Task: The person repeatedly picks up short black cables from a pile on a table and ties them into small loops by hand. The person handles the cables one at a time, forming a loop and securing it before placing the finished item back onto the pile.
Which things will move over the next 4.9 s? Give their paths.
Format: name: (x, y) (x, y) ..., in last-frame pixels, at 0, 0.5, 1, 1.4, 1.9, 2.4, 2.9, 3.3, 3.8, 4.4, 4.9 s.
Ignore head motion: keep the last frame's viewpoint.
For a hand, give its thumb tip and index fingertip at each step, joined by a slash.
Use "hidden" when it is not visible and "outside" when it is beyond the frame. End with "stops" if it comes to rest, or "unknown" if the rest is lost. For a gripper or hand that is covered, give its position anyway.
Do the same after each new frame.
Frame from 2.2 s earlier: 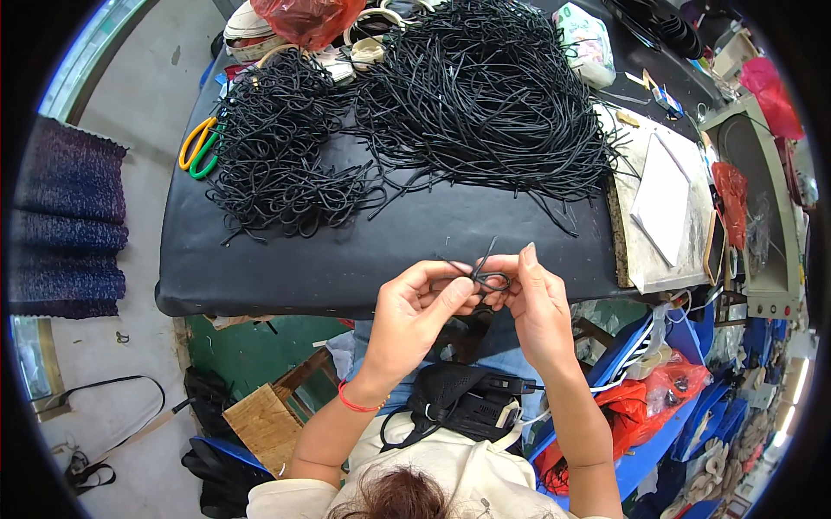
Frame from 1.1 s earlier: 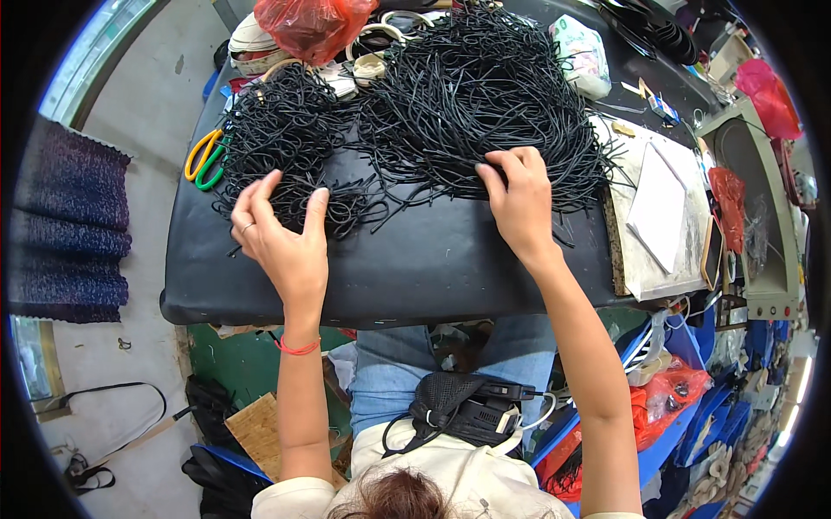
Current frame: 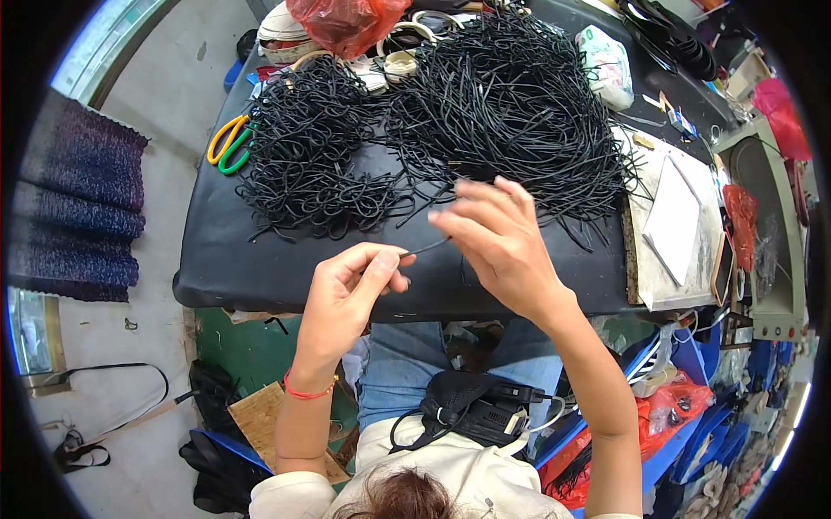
short black cord: (428, 247) (472, 247) (463, 250) (471, 245) (465, 260) (472, 271) (484, 276) (485, 282) (486, 279) (481, 297) (500, 304)
left hand: (393, 256)/(407, 257) (436, 303)/(445, 298) (460, 266)/(473, 262) (457, 266)/(470, 258) (456, 267)/(469, 264) (463, 285)/(468, 283) (472, 285)/(481, 266) (471, 289)/(478, 273) (472, 288)/(474, 272) (482, 312)/(472, 285) (488, 318)/(488, 303)
right hand: (463, 239)/(443, 215) (511, 229)/(512, 214) (495, 281)/(485, 258) (501, 282)/(498, 266) (504, 286)/(506, 270) (523, 302)/(516, 286) (500, 309)/(494, 292) (502, 318)/(480, 302) (490, 304)/(491, 301) (493, 288)/(496, 283) (514, 271)/(511, 288)

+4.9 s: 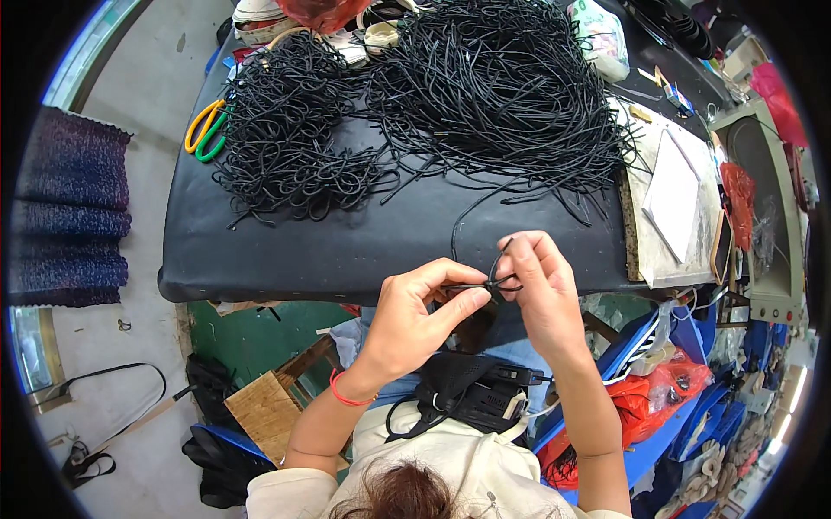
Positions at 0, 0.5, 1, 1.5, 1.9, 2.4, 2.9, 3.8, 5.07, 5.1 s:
short black cord: (493, 283) (489, 290) (498, 286) (493, 290) (485, 275) (480, 263) (483, 280) (500, 277) (358, 187) (338, 174)
left hand: (481, 298)/(481, 282) (488, 303)/(490, 305) (485, 307)/(487, 294) (489, 300)/(491, 298) (476, 285)/(480, 284) (469, 267)/(476, 255) (486, 284)/(498, 286) (498, 291)/(501, 287) (378, 204)/(375, 206) (354, 189)/(348, 188)
right hand: (507, 246)/(504, 264) (496, 272)/(500, 291) (502, 256)/(510, 282) (499, 265)/(505, 290) (502, 277)/(493, 279) (495, 279)/(485, 269) (509, 259)/(492, 262) (513, 264)/(510, 280) (509, 238)/(508, 221) (509, 231)/(505, 214)

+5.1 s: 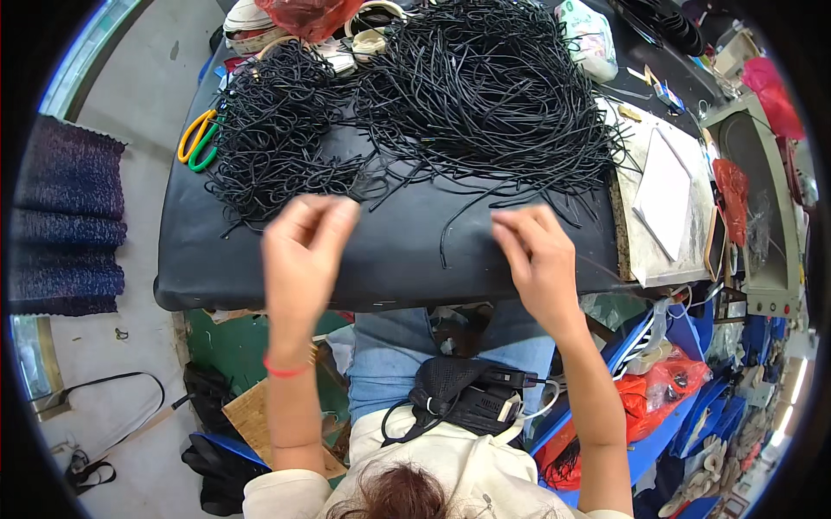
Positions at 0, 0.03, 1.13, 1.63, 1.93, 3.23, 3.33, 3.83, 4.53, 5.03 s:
short black cord: (345, 197) (326, 184) hidden hidden hidden hidden hidden hidden hidden hidden
short black cord: (466, 208) (466, 208) (430, 214) (426, 230) (424, 247) (447, 248) (450, 253) (460, 264) (466, 281) (479, 280)
left hand: (365, 213)/(363, 215) (342, 199)/(336, 198) (399, 241)/(415, 236) (423, 242)/(435, 236) (402, 230)/(411, 228) (441, 262)/(453, 241) (441, 259)/(451, 240) (447, 276)/(450, 257) (460, 297)/(457, 274) (467, 307)/(464, 289)
right hand: (497, 242)/(495, 226) (496, 236)/(492, 219) (477, 222)/(467, 192) (452, 240)/(442, 229) (458, 259)/(454, 242) (475, 280)/(468, 265) (475, 294)/(464, 274) (464, 284)/(467, 278) (474, 262)/(473, 265) (494, 246)/(489, 261)

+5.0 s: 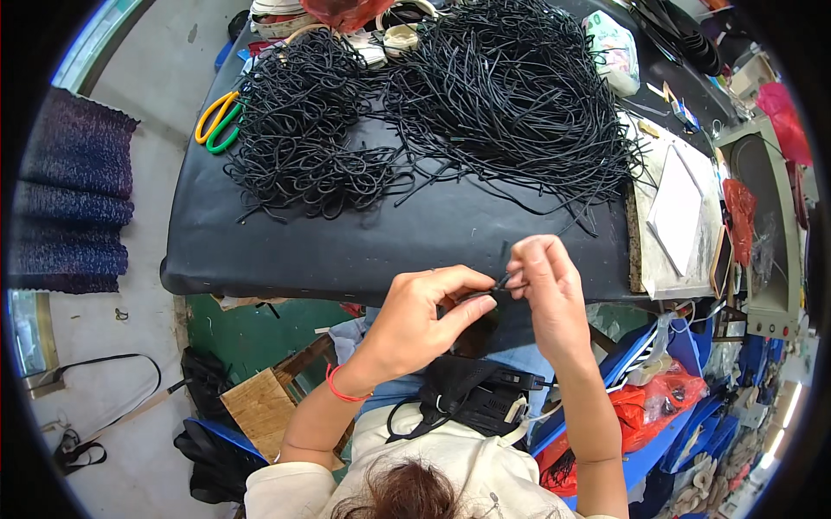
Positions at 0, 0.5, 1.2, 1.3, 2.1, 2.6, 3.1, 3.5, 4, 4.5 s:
short black cord: (501, 282) (491, 302) (504, 287) (499, 282) (512, 298) (503, 270) (492, 268) hidden hidden hidden
short black cord: (518, 202) (518, 202) (518, 202) (518, 202) (518, 202) (518, 202) (518, 202) (510, 199) (509, 239) (510, 238)
left hand: (489, 307)/(486, 289) (484, 315)/(480, 304) (495, 304)/(500, 300) (491, 295)/(496, 293) (501, 305)/(498, 299) (488, 268)/(499, 271) (447, 241)/(483, 259) (332, 144)/(311, 129) (472, 242)/(487, 226) (474, 275)/(485, 273)
right hand: (520, 248)/(512, 263) (493, 280)/(494, 297) (515, 258)/(511, 275) (524, 256)/(511, 271) (527, 263)/(521, 268) (515, 257)/(516, 265) (553, 245)/(503, 259) (531, 217)/(533, 205) (526, 246)/(529, 229) (545, 234)/(551, 215)

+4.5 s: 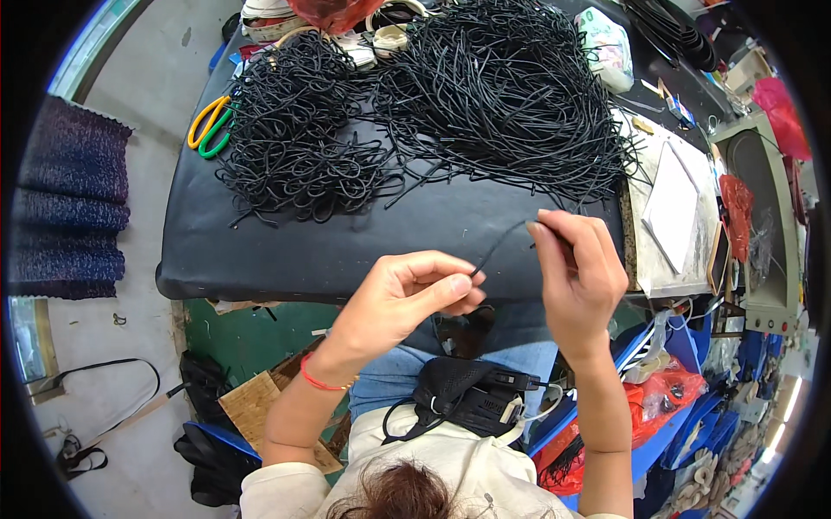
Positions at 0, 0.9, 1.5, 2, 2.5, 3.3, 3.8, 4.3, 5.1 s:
short black cord: (501, 239) (466, 250) (492, 267) (472, 261) (472, 267) (480, 283) (485, 289) (474, 284) (465, 269)
left hand: (463, 277)/(475, 275) (454, 256)/(470, 260) (469, 289)/(482, 269) (461, 268)/(469, 255) (466, 276)/(465, 259) (479, 303)/(480, 303) (473, 309)/(484, 302) (469, 298)/(474, 297) (458, 265)/(476, 256)
right hand: (536, 234)/(541, 215) (496, 270)/(488, 249) (513, 253)/(514, 243) (486, 298)/(475, 284) (478, 264)/(490, 264) (487, 260)/(489, 276) (491, 253)/(493, 265) (486, 287)/(478, 281) (513, 272)/(508, 251)

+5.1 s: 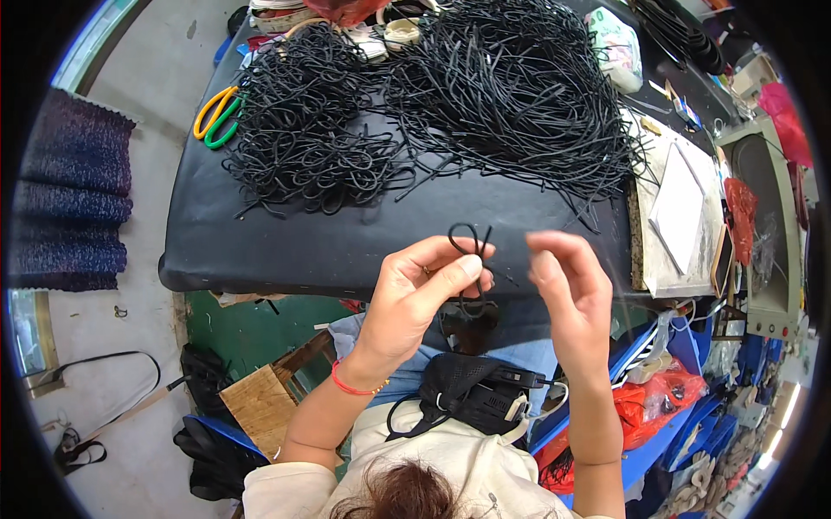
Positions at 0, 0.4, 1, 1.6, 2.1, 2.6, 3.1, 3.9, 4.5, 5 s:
short black cord: (475, 263) (487, 277) (479, 251) (505, 286) (516, 294) (507, 267) (416, 205) hidden hidden hidden
short black cord: (570, 221) (570, 221) (570, 221) (570, 221) (570, 221) (570, 221) (570, 221) (521, 241) (459, 226) (481, 251)
left hand: (468, 260)/(486, 251) (483, 276)/(494, 277) (464, 255)/(477, 245) (507, 298)/(512, 295) (508, 306)/(516, 297) (481, 241)/(503, 254) (424, 213)/(424, 208) (476, 277)/(484, 275) (453, 235)/(469, 232) (476, 265)/(484, 270)
right hand: (523, 268)/(519, 247) (510, 245)/(490, 261) (546, 237)/(521, 240) (513, 265)/(512, 282) (528, 254)/(523, 279) (577, 236)/(516, 261) (546, 265)/(542, 247) (557, 240)/(555, 220) (499, 261)/(499, 244) (506, 274)/(504, 255)

